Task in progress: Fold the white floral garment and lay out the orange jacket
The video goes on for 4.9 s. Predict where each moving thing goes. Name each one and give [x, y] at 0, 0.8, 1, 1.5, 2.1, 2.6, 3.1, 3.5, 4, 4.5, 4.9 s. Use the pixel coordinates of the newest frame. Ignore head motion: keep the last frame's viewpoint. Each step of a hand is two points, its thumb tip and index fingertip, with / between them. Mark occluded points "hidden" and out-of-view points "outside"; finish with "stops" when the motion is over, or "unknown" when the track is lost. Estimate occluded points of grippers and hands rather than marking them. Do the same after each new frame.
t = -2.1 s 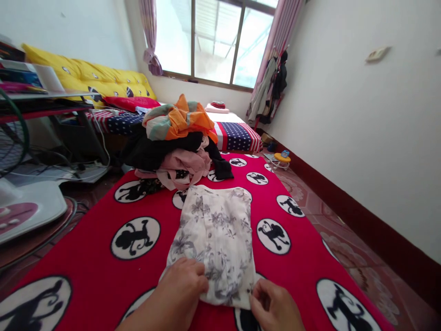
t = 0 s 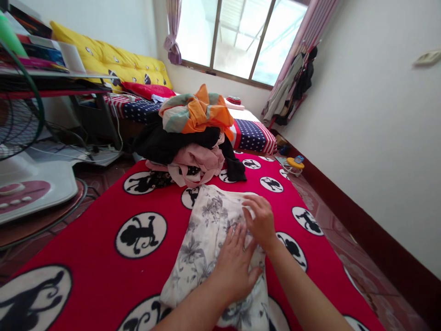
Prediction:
white floral garment: [217, 248] [220, 250] [221, 247] [220, 248] [220, 248] [218, 245] [221, 251] [233, 252] [259, 187] [250, 236] [251, 233]
left hand: [264, 271]/[259, 238] [263, 268]/[259, 236] [259, 260]/[257, 235] [252, 250]/[251, 228] [261, 272]/[252, 232] [253, 271]/[256, 246] [205, 222]/[196, 199] [231, 204]/[230, 192] [243, 196]/[245, 161] [214, 266]/[221, 265] [235, 234]/[220, 222]
right hand: [245, 210]/[240, 205] [260, 210]/[257, 203] [270, 261]/[269, 258] outside [243, 233]/[236, 217] [236, 200]/[238, 192] [237, 211]/[238, 204] [255, 203]/[252, 201] [281, 210]/[275, 202] [283, 286]/[282, 264] [273, 245]/[277, 241]

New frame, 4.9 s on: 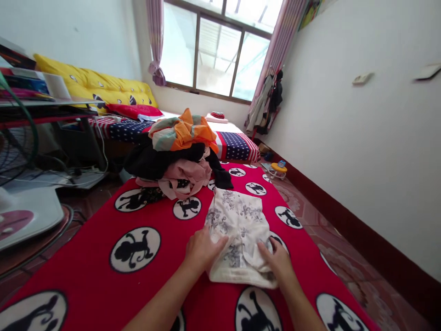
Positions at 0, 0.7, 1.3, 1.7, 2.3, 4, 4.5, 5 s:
white floral garment: [239, 234] [239, 239] [264, 241] [259, 242] [249, 246] hidden [254, 173] [252, 176]
left hand: [224, 236]/[211, 228] [214, 241]/[214, 240] [270, 266]/[261, 254] [246, 266]/[239, 250] [228, 276]/[231, 255] unknown
right hand: [259, 242]/[264, 238] [250, 247]/[252, 236] [320, 263]/[314, 261] [313, 262]/[313, 261] [255, 261]/[258, 254] unknown

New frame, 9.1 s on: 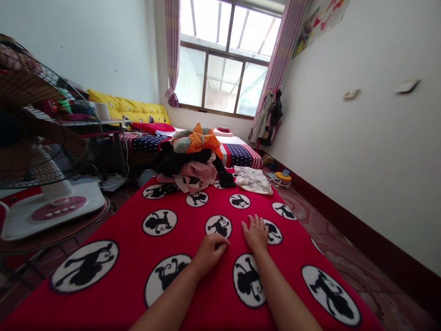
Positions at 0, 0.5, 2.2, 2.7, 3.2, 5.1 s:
orange jacket: [197, 140] [197, 140] hidden [220, 211] [226, 215] [234, 216]
right hand: [244, 222]/[250, 216] [244, 223]/[250, 216] [236, 216]/[236, 210] unknown

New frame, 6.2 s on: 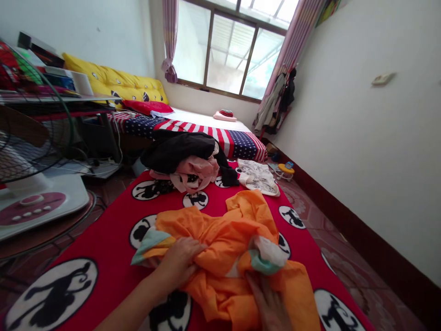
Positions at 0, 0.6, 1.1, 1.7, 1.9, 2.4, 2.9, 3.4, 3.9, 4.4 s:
orange jacket: [227, 253] [190, 251] [177, 259] [202, 208] [201, 223] [208, 243] [225, 234] [214, 257] [210, 256] [201, 262]
left hand: [197, 264]/[208, 247] [140, 200]/[141, 187] [169, 261]/[177, 259] [166, 226]/[159, 216] [176, 284]/[174, 287] [182, 254]/[188, 226] unknown
right hand: [255, 319]/[247, 277] [236, 324]/[232, 282] [259, 326]/outside [208, 254]/[213, 240] [202, 249]/[199, 242] [250, 270]/[239, 259] [359, 212]/[350, 206] [280, 250]/[277, 237] [266, 277]/[264, 289] [302, 254]/[299, 249]

